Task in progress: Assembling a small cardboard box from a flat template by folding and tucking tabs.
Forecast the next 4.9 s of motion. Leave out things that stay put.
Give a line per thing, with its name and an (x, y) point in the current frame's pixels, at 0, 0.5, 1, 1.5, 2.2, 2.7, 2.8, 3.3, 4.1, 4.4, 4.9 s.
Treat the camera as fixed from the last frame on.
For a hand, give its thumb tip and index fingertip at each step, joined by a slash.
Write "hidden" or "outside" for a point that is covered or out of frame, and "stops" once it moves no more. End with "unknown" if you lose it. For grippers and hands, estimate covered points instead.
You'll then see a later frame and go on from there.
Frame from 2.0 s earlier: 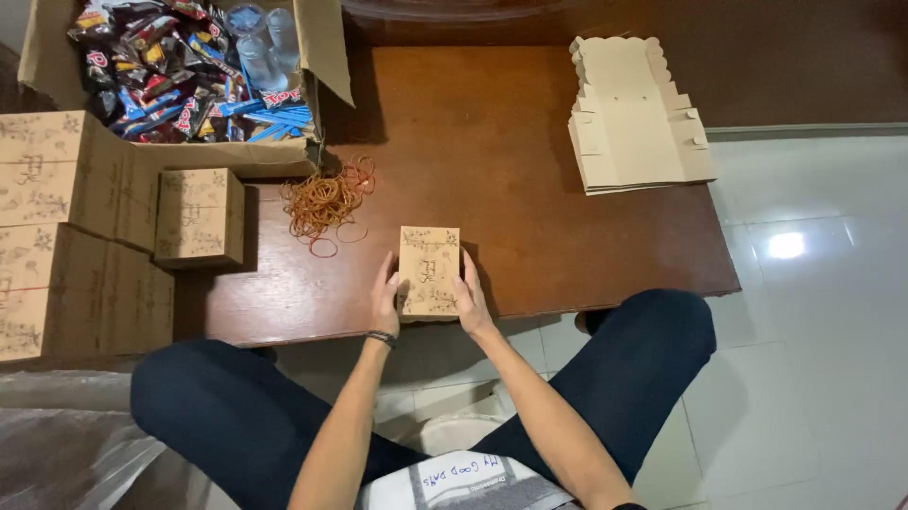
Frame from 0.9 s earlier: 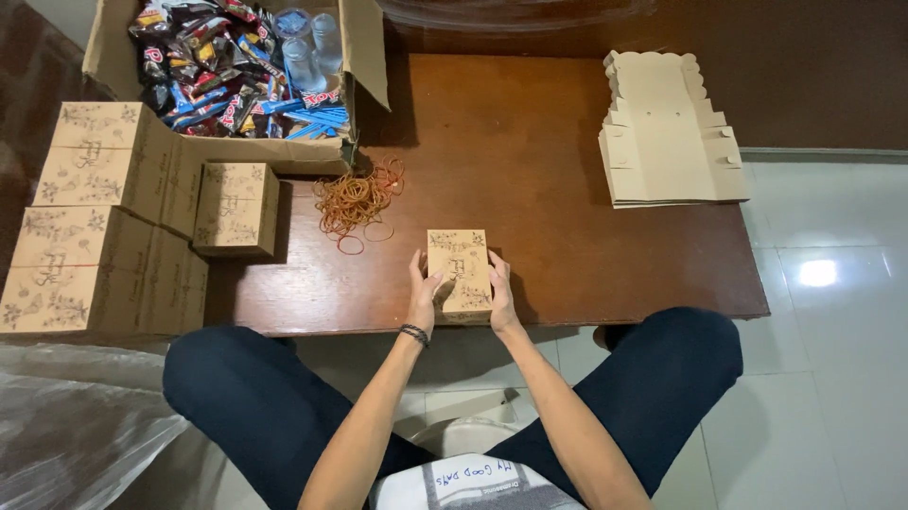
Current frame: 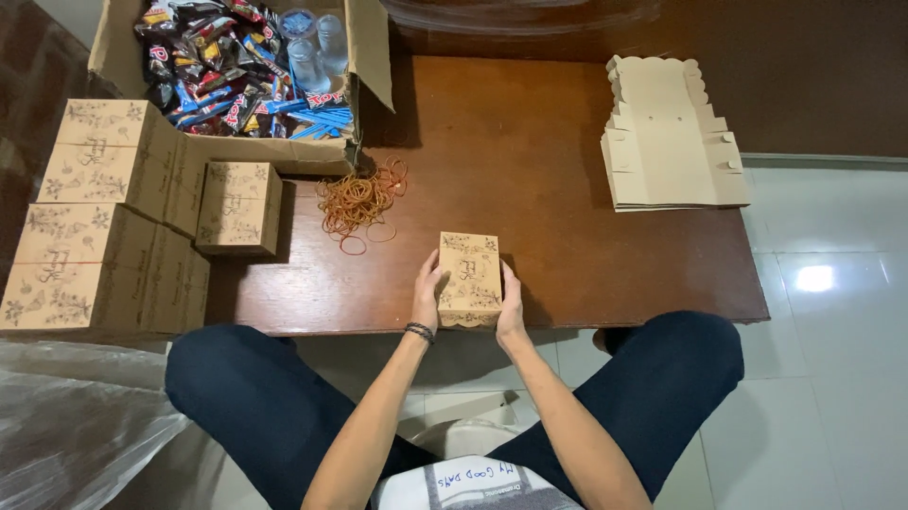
left hand: (442, 265)/(439, 248) (439, 265)/(436, 252) (435, 263)/(436, 257) (435, 264)/(444, 259) (426, 266)/(435, 261) (445, 265)/(444, 244) (447, 266)/(444, 248) (445, 268)/(442, 247) (442, 263)/(432, 253) (441, 264)/(438, 256) (454, 287)/(424, 302)
right hand: (508, 267)/(491, 252) (506, 271)/(493, 260) (505, 273)/(495, 265) (506, 271)/(499, 265) (500, 271)/(491, 263) (511, 271)/(491, 250) (511, 270)/(494, 254) (509, 274)/(493, 259) (509, 273)/(495, 258) (487, 273)/(493, 258) (476, 274)/(488, 264)

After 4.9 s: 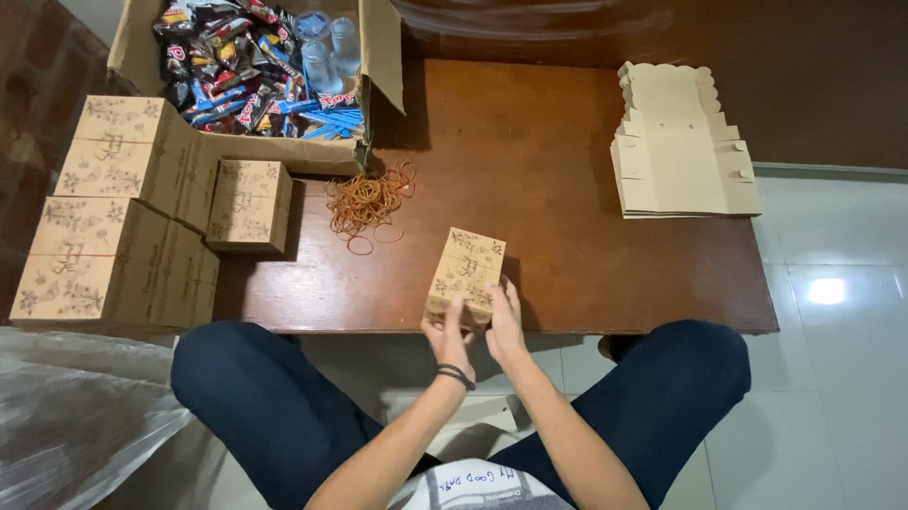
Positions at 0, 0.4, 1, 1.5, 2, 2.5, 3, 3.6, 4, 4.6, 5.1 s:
small floral-printed cardboard box: (467, 273) (437, 266) (317, 317) (247, 297) (240, 288) (240, 287) (233, 284) stops
left hand: (460, 291)/(430, 305) (430, 278)/(417, 297) (310, 340)/(305, 353) (247, 326)/(240, 346) (259, 313)/(268, 345) (251, 313)/(281, 312) (249, 296)/(272, 293) (424, 296)/(417, 270) (432, 304)/(427, 275) stops
right hand: (483, 278)/(496, 269) (476, 283)/(476, 276) (491, 286)/(484, 283) (490, 287)/(486, 283) (489, 288)/(483, 284) (484, 289)/(476, 285) (476, 291)/(469, 289) (523, 285)/(528, 269) (603, 254)/(610, 236) (618, 235)/(621, 210) (653, 200)/(657, 191)

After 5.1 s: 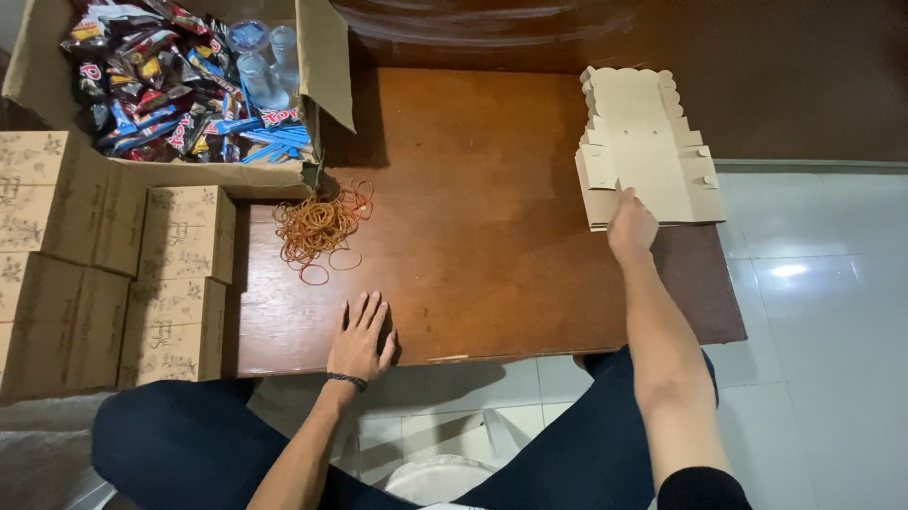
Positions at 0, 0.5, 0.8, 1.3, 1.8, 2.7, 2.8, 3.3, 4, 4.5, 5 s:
flat scalloped cardboard box template: (643, 147) (644, 144) (645, 145) (646, 145) (645, 141) (638, 148) (622, 176) (630, 174) (603, 201) (606, 200) (598, 196)
flat scalloped cardboard box template: hidden hidden hidden hidden hidden hidden hidden hidden hidden (634, 283) (581, 267)
left hand: (392, 333)/(387, 305) (392, 332)/(387, 304) (393, 332)/(388, 304) (394, 332)/(388, 305) (393, 333)/(388, 304) (393, 334)/(386, 305) (394, 333)/(388, 305) (422, 309)/(414, 287) (555, 258)/(555, 258) (570, 248)/(571, 248) (583, 244)/(585, 241)
right hand: (620, 213)/(624, 205) (629, 212)/(629, 212) (627, 214)/(628, 215) (625, 212)/(635, 215) (655, 185)/(649, 201) (630, 215)/(635, 221) (598, 248)/(604, 255) (612, 225)/(611, 233) (561, 271)/(594, 270) (582, 268)/(603, 282) (591, 295)/(602, 293)

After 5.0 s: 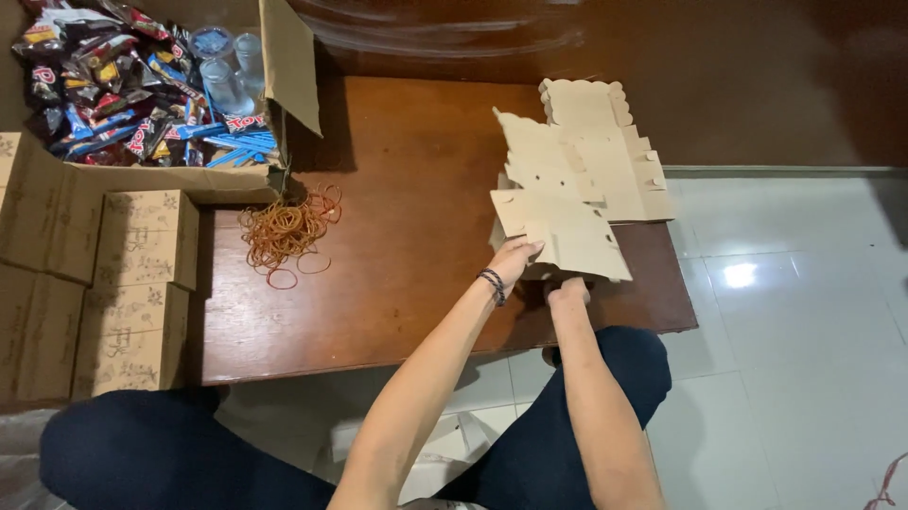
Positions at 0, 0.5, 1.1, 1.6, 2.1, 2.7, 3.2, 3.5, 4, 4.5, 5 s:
flat scalloped cardboard box template: (556, 195) (512, 174) (392, 205) (395, 220) (393, 217) (394, 219) (393, 218) (393, 219) (393, 222) (402, 241) (406, 251)
flat scalloped cardboard box template: (546, 268) (557, 226) (569, 194) (633, 137) (592, 175) (610, 160) (607, 157) (609, 160) (612, 161) (611, 171) (611, 171)
left hand: (546, 243)/(548, 241) (431, 209)/(435, 206) (348, 272)/(358, 265) (353, 298)/(354, 303) (355, 298)/(356, 299) (358, 298)/(356, 300) (355, 301)/(357, 301) (355, 301)/(355, 302) (353, 303)/(353, 302) (357, 325)/(356, 321) (362, 331)/(350, 322)
right hand: (557, 294)/(567, 292) (588, 253)/(586, 255) (585, 267)/(591, 252) (646, 176)/(658, 189) (609, 233)/(612, 241) (618, 219)/(620, 224) (641, 204)/(662, 221) (610, 207)/(614, 211) (611, 219)/(644, 219) (471, 309)/(498, 289) (468, 320)/(506, 312)

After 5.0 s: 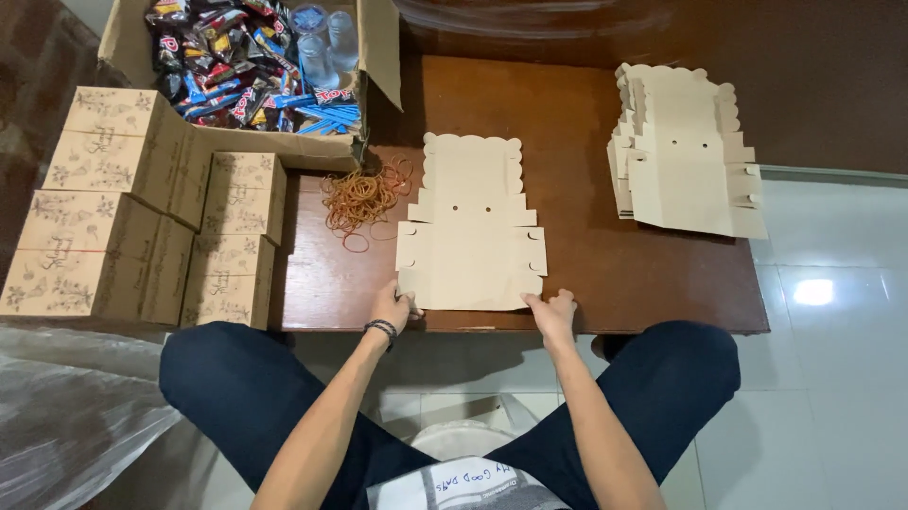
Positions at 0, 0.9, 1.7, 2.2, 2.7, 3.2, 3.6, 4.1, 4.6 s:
left hand: (423, 295)/(412, 286) (414, 290)/(414, 286) (424, 290)/(422, 275) (434, 293)/(428, 275) (438, 297)/(427, 277) (442, 307)/(432, 270) (443, 314)/(439, 275) (438, 276)/(442, 271) (439, 283)/(441, 276)
right hand: (526, 294)/(563, 291) (528, 287)/(528, 285) (510, 287)/(525, 274) (497, 296)/(516, 273) (493, 298)/(511, 272) (488, 313)/(510, 273) (485, 327)/(500, 279) (508, 282)/(499, 279) (503, 286)/(501, 278)

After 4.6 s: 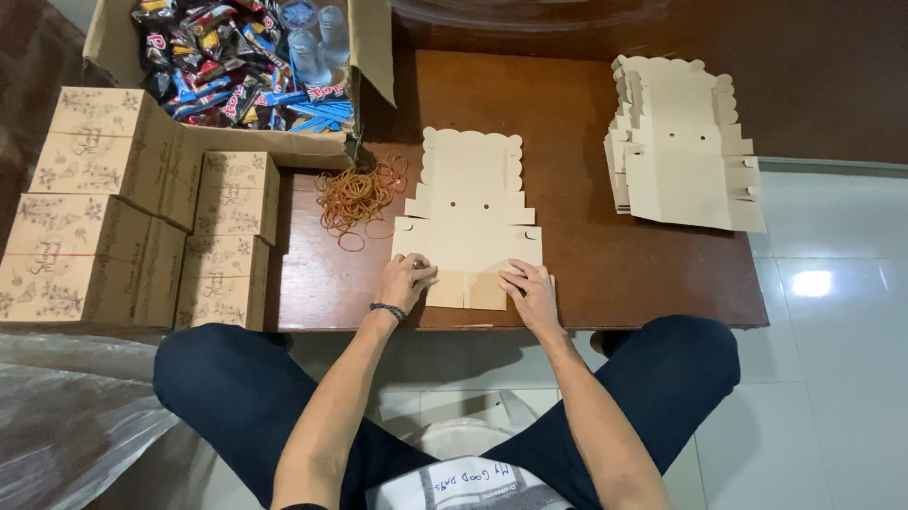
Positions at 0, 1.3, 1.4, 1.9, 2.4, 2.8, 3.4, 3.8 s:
left hand: (435, 280)/(438, 274) (436, 306)/(412, 245) (437, 305)/(409, 245) (435, 306)/(389, 242) (434, 288)/(390, 243) (433, 287)/(390, 250) (431, 295)/(407, 262) (438, 299)/(400, 252)
right hand: (499, 283)/(498, 275) (495, 311)/(544, 256) (494, 312)/(543, 257) (495, 312)/(545, 250) (504, 283)/(541, 256) (502, 291)/(521, 272) (499, 298)/(518, 287) (503, 291)/(529, 280)

